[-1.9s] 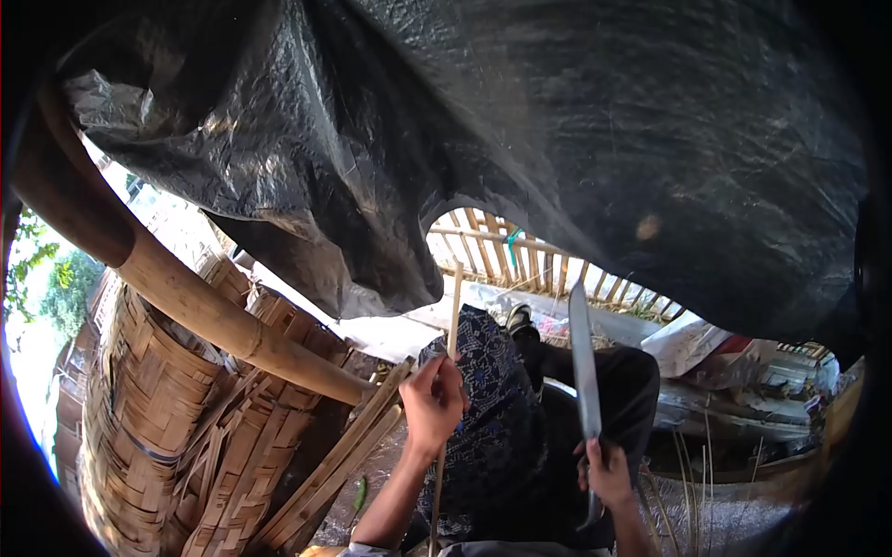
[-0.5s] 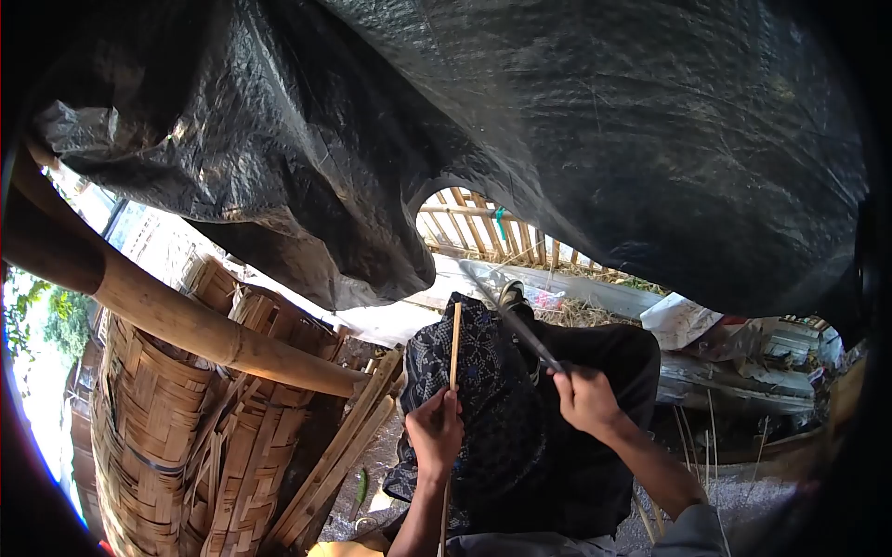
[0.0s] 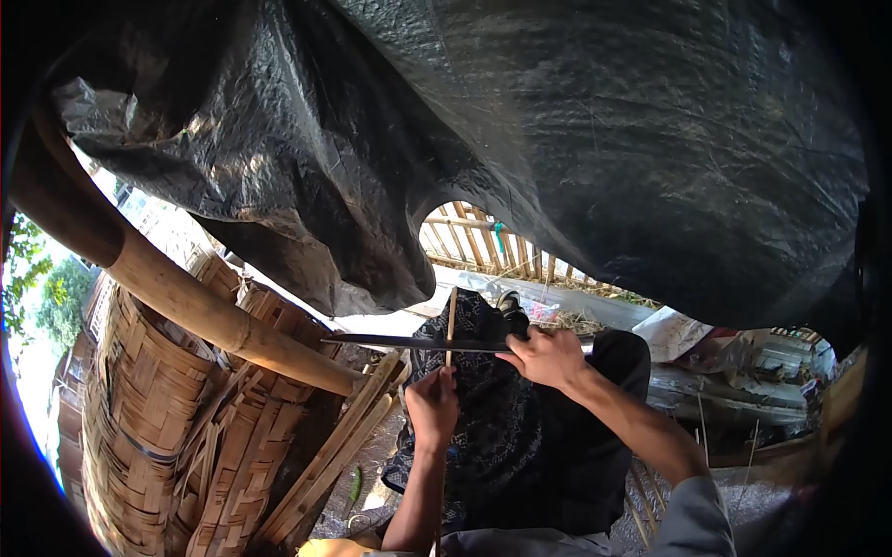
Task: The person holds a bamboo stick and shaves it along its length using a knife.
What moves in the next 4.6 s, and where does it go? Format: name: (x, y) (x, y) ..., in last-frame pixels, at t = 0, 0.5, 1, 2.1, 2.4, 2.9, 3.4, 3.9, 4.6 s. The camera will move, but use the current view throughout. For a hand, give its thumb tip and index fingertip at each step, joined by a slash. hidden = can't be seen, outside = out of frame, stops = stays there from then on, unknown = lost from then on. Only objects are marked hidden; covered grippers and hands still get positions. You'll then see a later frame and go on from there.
thin bamboo stick: (447, 376) (451, 377) (447, 387) (452, 397) (457, 388) (454, 391) (459, 398) (455, 400) (455, 404)
long knife: (453, 345) (454, 355) (453, 349) (473, 283) (515, 328) (449, 401) (490, 321) (508, 246) (494, 246)
left hand: (447, 369)/(457, 377) (450, 375)/(462, 376) (446, 377)/(458, 380) (448, 391)/(455, 403) (454, 385)/(470, 392) (457, 408)/(457, 398) (461, 409)/(456, 398) (457, 411)/(452, 400) (458, 416)/(455, 406)
right hand: (499, 359)/(513, 341) (500, 377)/(521, 354) (498, 382)/(509, 386) (503, 319)/(532, 318) (525, 337)/(544, 337) (497, 417)/(520, 390) (530, 345)/(555, 338) (548, 274)/(573, 283) (532, 275)/(560, 286)

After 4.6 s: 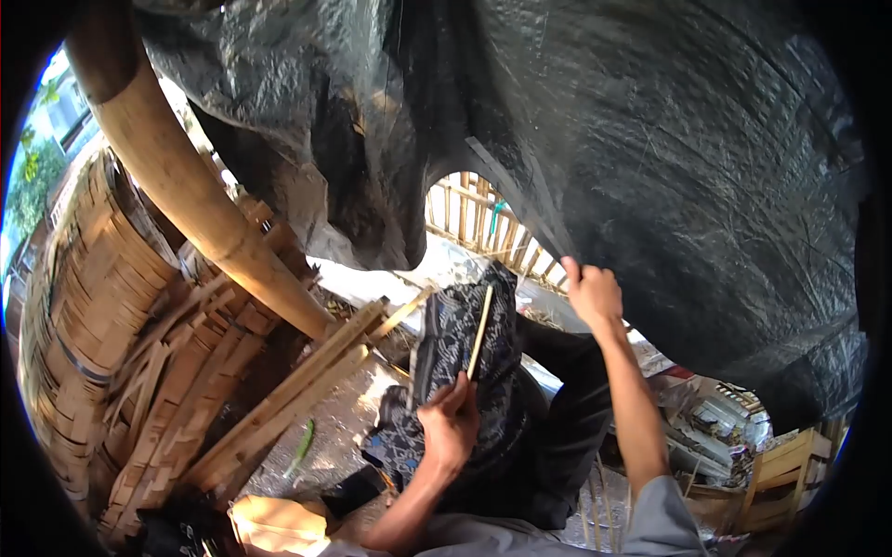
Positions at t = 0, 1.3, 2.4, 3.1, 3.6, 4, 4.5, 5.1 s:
thin bamboo stick: (470, 373) (465, 352) (470, 363) (474, 341) (467, 348) (464, 357) (465, 363) (469, 349)
long knife: (534, 223) (446, 312) (539, 302) (459, 350) (454, 321) (437, 340) (444, 345) (447, 369)
left hand: (470, 387)/(469, 375) (464, 347)/(472, 343) (473, 372)/(471, 367) (470, 362)/(474, 367) (465, 347)/(472, 361) (465, 347)/(472, 352) (463, 356)/(471, 357) (456, 373)/(467, 381)
right hand: (566, 263)/(582, 281) (494, 333)/(521, 315) (555, 337)/(546, 370) (518, 377)/(534, 373) (504, 345)/(531, 327) (488, 355)/(520, 334) (494, 362)/(526, 342) (494, 376)/(524, 348)

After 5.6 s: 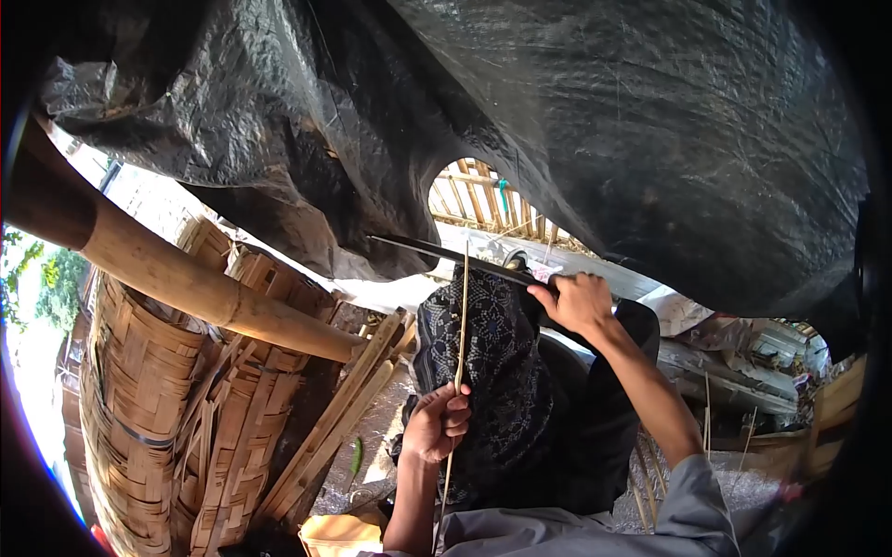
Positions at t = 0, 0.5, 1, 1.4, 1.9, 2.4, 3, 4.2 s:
thin bamboo stick: (460, 369) (465, 368) (468, 367) (472, 365) (478, 357) (473, 361) (479, 349) (488, 341)
long knife: (485, 266) (493, 258) (512, 323) (466, 319) (449, 379) (454, 335) (460, 372) (476, 366)
left hand: (449, 385)/(464, 389) (452, 382)/(471, 389) (459, 378)/(476, 384) (468, 378)/(479, 386) (472, 380)/(483, 387) (475, 373)/(486, 374) (474, 378)/(485, 378) (484, 371)/(493, 370)
right hand: (533, 290)/(560, 291) (543, 289)/(561, 292) (541, 349)/(555, 357) (506, 334)/(542, 318) (509, 390)/(547, 364) (505, 341)/(537, 322) (507, 380)/(543, 348) (530, 365)/(559, 343)

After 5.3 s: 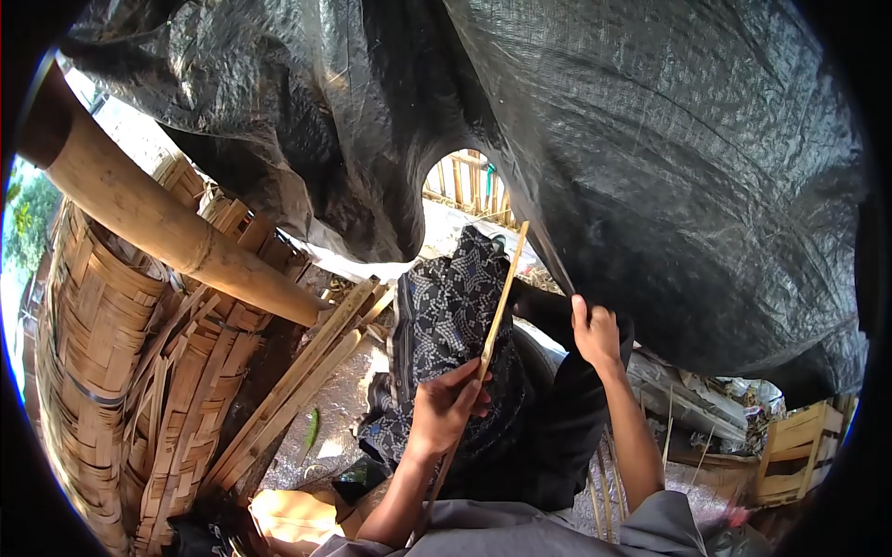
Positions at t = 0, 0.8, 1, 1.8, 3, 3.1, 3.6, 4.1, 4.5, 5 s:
thin bamboo stick: (485, 359) (464, 385) (461, 384) (442, 371) (450, 372) (454, 366) (446, 380) (435, 387) (435, 373) (448, 358)
long knife: (557, 267) (581, 365) (557, 363) (456, 328) (449, 356) (466, 332) (440, 363) (430, 360) (479, 259) (462, 305)
left hand: (479, 379)/(483, 365) (462, 411)/(458, 391) (460, 406)/(457, 394) (439, 389)/(435, 378) (448, 389)/(443, 382) (452, 384)/(447, 376) (436, 384)/(440, 386) (426, 404)/(436, 415) (428, 387)/(441, 400) (442, 375)/(455, 389)
right hand: (574, 299)/(578, 319) (581, 394)/(562, 423) (557, 419)/(551, 436) (507, 346)/(543, 330) (507, 378)/(535, 357) (514, 348)/(541, 328) (490, 385)/(517, 360) (473, 401)/(489, 381) (499, 307)/(527, 303) (506, 339)/(530, 333)

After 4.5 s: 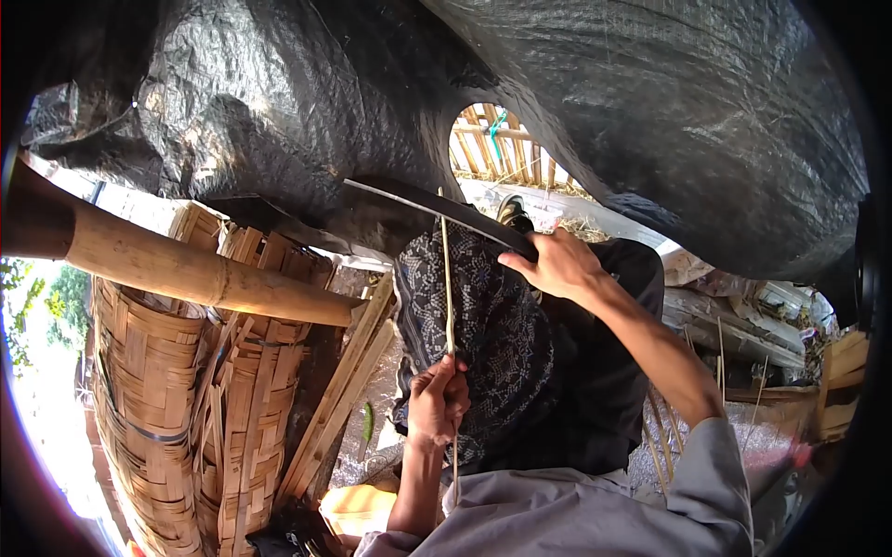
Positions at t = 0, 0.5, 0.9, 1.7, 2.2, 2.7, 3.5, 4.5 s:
thin bamboo stick: (450, 341) (460, 323) (466, 324) (455, 325) (449, 357) (435, 340) (455, 337) (467, 341)
long knife: (471, 219) (464, 268) (471, 299) (576, 224) (603, 329) (558, 338) (563, 322) (486, 260)
left hand: (445, 356)/(462, 367) (456, 342)/(474, 353) (466, 342)/(480, 351) (454, 350)/(471, 361) (446, 377)/(458, 373) (436, 348)/(437, 356) (457, 345)/(472, 357) (464, 347)/(476, 360)
right hand: (500, 261)/(535, 251) (513, 292)/(543, 282) (519, 317)/(546, 293) (591, 248)/(593, 285) (616, 345)/(598, 381) (581, 379)/(567, 411) (590, 350)/(571, 387) (518, 290)/(538, 290)

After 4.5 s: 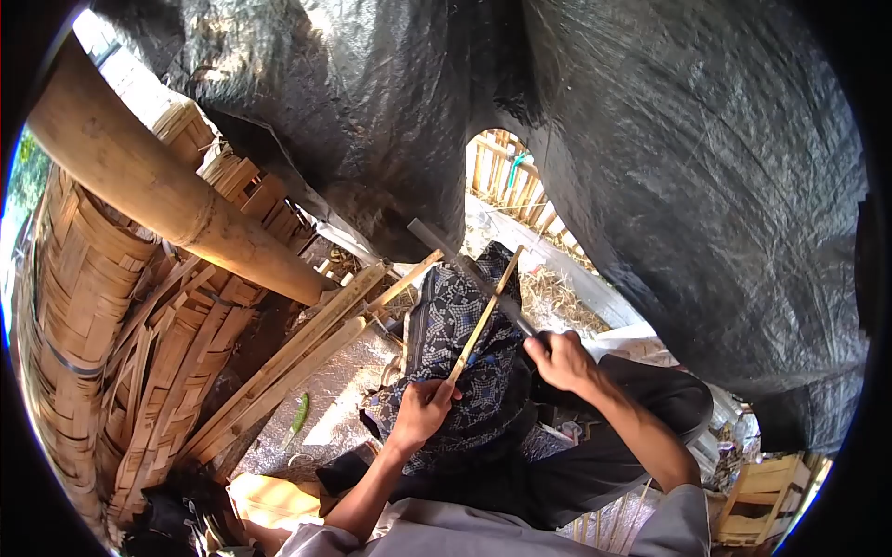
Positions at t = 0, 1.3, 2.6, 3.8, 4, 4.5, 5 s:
thin bamboo stick: (454, 376) (466, 351) (454, 354) (460, 349) (464, 342) (538, 340) (582, 321)
long knife: (499, 299) (453, 369) (480, 323) (545, 265) (554, 260) (581, 294) (639, 301)
left hand: (451, 382)/(456, 398) (450, 403)/(458, 410) (436, 404)/(442, 419) (436, 411)/(438, 415) (439, 410)/(445, 411) (517, 373)/(519, 356) (454, 426)/(452, 424)
right hand: (524, 344)/(537, 346) (495, 395)/(519, 376) (504, 353)/(529, 360) (551, 294)/(559, 329) (570, 288)/(574, 327) (558, 299)/(553, 321) (621, 292)/(621, 309)

